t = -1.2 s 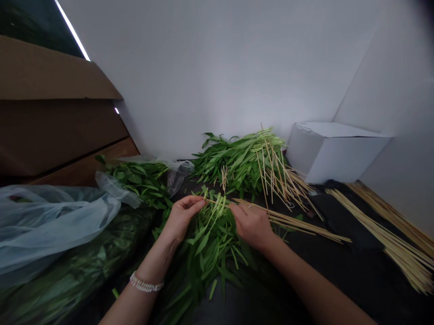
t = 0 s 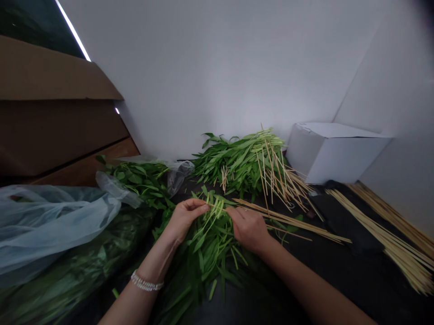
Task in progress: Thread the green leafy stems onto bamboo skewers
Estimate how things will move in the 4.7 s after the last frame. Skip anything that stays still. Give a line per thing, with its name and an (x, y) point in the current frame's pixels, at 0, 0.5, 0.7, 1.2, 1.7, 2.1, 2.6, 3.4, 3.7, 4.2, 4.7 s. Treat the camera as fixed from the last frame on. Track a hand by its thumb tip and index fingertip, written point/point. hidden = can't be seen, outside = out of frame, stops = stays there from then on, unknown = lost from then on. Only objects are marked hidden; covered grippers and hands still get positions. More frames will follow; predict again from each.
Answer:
bamboo skewer with leafy stems: (220, 209) (219, 209) (219, 209) (218, 210) (218, 210) (241, 188) (236, 191) (219, 204) (219, 204) (218, 207) (217, 208)
green leafy stem: hidden hidden hidden hidden hidden hidden (205, 238) (201, 221) (201, 221) (202, 223) (203, 225)
left hand: (210, 207)/(206, 206) (209, 208)/(205, 206) (210, 208)/(205, 206) (211, 210)/(207, 208) (214, 209)/(211, 208) (220, 216)/(217, 224) (221, 225)/(220, 228) (205, 200)/(203, 198) (205, 201)/(204, 198) (207, 204)/(203, 201) (208, 205)/(206, 203)
right hand: (235, 217)/(227, 211) (235, 216)/(226, 212) (234, 216)/(226, 214) (233, 217)/(226, 216) (233, 215)/(226, 214) (256, 197)/(248, 192) (250, 200)/(244, 195) (237, 214)/(228, 208) (237, 214)/(228, 207) (236, 215)/(227, 209) (235, 216)/(226, 211)

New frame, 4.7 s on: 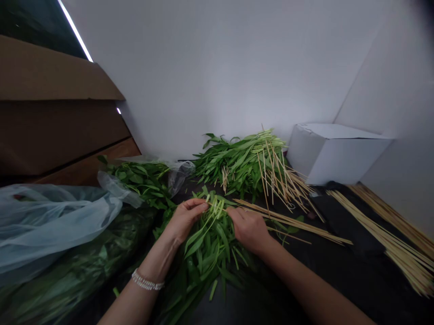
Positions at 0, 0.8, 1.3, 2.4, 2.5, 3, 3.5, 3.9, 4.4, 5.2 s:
bamboo skewer with leafy stems: (218, 208) (217, 209) (215, 208) (259, 127) (267, 135) stops
bamboo skewer: hidden hidden hidden hidden hidden hidden hidden (287, 220) (282, 220) (270, 219)
left hand: (209, 205)/(207, 203) (211, 207)/(208, 206) (220, 218)/(221, 206) (178, 189)/(188, 178) (180, 190)/(190, 179) (185, 193)/(196, 185) (203, 202)/(208, 201) (218, 218)/(220, 217) (230, 233)/(235, 225) (225, 226)/(232, 219)
right hand: (236, 216)/(227, 211) (234, 217)/(227, 214) (232, 216)/(225, 212) (273, 186)/(269, 174) (277, 186)/(273, 175) (289, 186)/(286, 172) (251, 204)/(251, 207) (257, 209)/(255, 211) (247, 204)/(245, 206) (238, 213)/(232, 209)

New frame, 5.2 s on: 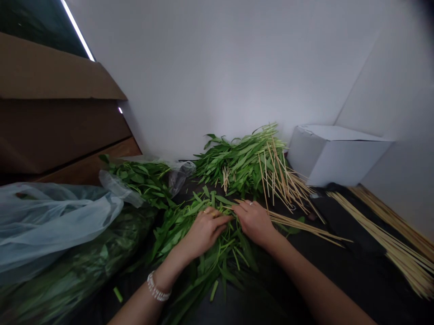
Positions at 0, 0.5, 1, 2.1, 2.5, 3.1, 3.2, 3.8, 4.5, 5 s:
bamboo skewer: (271, 219) (270, 220) (256, 218) (262, 223) (262, 223) (261, 227) (261, 227) (256, 226) (248, 207) (250, 205)
green leafy stem: (212, 229) (208, 228) (206, 226) (209, 226) (209, 226) (211, 228) (211, 228) (213, 230) (215, 207) (214, 205)
left hand: (227, 226)/(234, 220) (224, 216)/(222, 213) (206, 201)/(205, 197) (212, 206)/(210, 202) (213, 207)/(211, 203) (218, 211)/(214, 208) (218, 212)/(214, 209) (223, 217)/(221, 214) (217, 228)/(224, 219) (194, 207)/(199, 196)
right hand: (239, 213)/(233, 210) (239, 214)/(228, 204) (240, 215)/(226, 204) (239, 217)/(226, 203) (239, 217)/(226, 204) (236, 219)/(225, 212) (235, 219)/(225, 214) (229, 219)/(224, 215) (241, 206)/(236, 203) (243, 204)/(239, 200)

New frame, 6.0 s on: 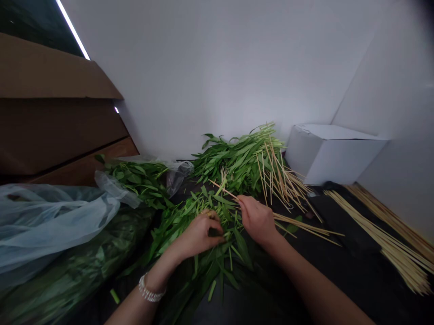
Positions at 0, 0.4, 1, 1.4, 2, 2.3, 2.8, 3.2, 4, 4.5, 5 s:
bamboo skewer: (248, 206) (246, 207) (246, 214) (246, 214) (246, 214) (247, 215) (248, 219) (247, 221) (249, 221) (252, 202) (252, 202)
green leafy stem: (212, 203) (209, 206) (204, 214) (204, 214) (204, 214) (204, 216) (204, 218) hidden hidden hidden hidden
green leafy stem: (218, 236) (200, 226) (193, 226) (194, 226) (193, 228) (194, 231) (194, 233) (196, 235) (198, 235) (247, 217) (216, 218)
left hand: (226, 239)/(223, 237) (201, 199)/(202, 195) (196, 196)/(198, 191) (197, 197)/(198, 193) (198, 197)/(200, 194) (200, 198)/(202, 197) (204, 201)/(206, 202) (211, 206)/(210, 207) (211, 206)/(212, 207) (234, 233)/(236, 234) unknown
right hand: (241, 203)/(236, 200) (239, 206)/(234, 200) (236, 212)/(226, 204) (236, 212)/(227, 204) (236, 212)/(227, 205) (236, 214)/(226, 206) (234, 215)/(225, 208) (232, 217)/(223, 209) (234, 215)/(225, 207) (247, 202)/(241, 196) (248, 202)/(241, 196)

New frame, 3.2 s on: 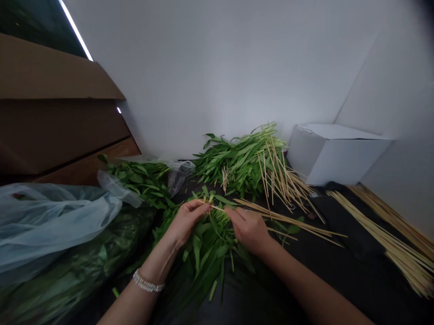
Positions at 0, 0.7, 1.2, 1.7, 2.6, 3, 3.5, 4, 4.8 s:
bamboo skewer: (249, 221) (250, 221) (253, 202) (253, 203) (248, 215) (249, 216) (249, 219) (250, 220) (257, 199)
green leafy stem: (197, 235) (199, 235) (249, 217) (218, 218) hidden hidden hidden hidden hidden
left hand: (212, 206)/(211, 207) (213, 206)/(214, 206) (236, 234)/(238, 234) unknown
right hand: (233, 217)/(224, 209) (235, 215)/(226, 207) (248, 202)/(242, 197) (249, 202)/(243, 196) (237, 213)/(228, 206) (238, 214)/(228, 207) (237, 216)/(227, 208) (236, 215)/(227, 208) (253, 198)/(247, 192)

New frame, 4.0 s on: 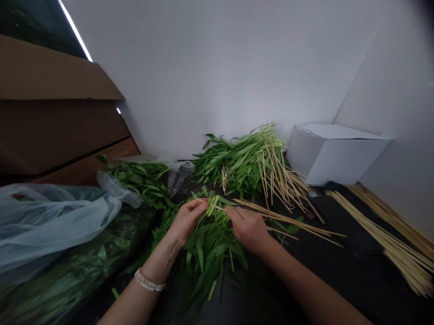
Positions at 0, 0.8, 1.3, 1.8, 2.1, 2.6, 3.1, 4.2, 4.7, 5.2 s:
bamboo skewer: (249, 220) (255, 199) (256, 199) (254, 200) (253, 201) (253, 202) (260, 195) (248, 214) stops
left hand: (209, 203)/(209, 203) (208, 224)/(216, 202) (197, 206)/(195, 189) (203, 211)/(211, 208) (206, 212)/(204, 211) (193, 195)/(192, 195) (182, 188)/(181, 191) (198, 195)/(201, 193) stops
right hand: (234, 215)/(226, 208) (251, 198)/(246, 192) (251, 197)/(246, 192) (250, 198)/(245, 193) (248, 198)/(244, 194) (248, 199)/(243, 194) (257, 196)/(251, 190) (236, 211)/(229, 205) stops

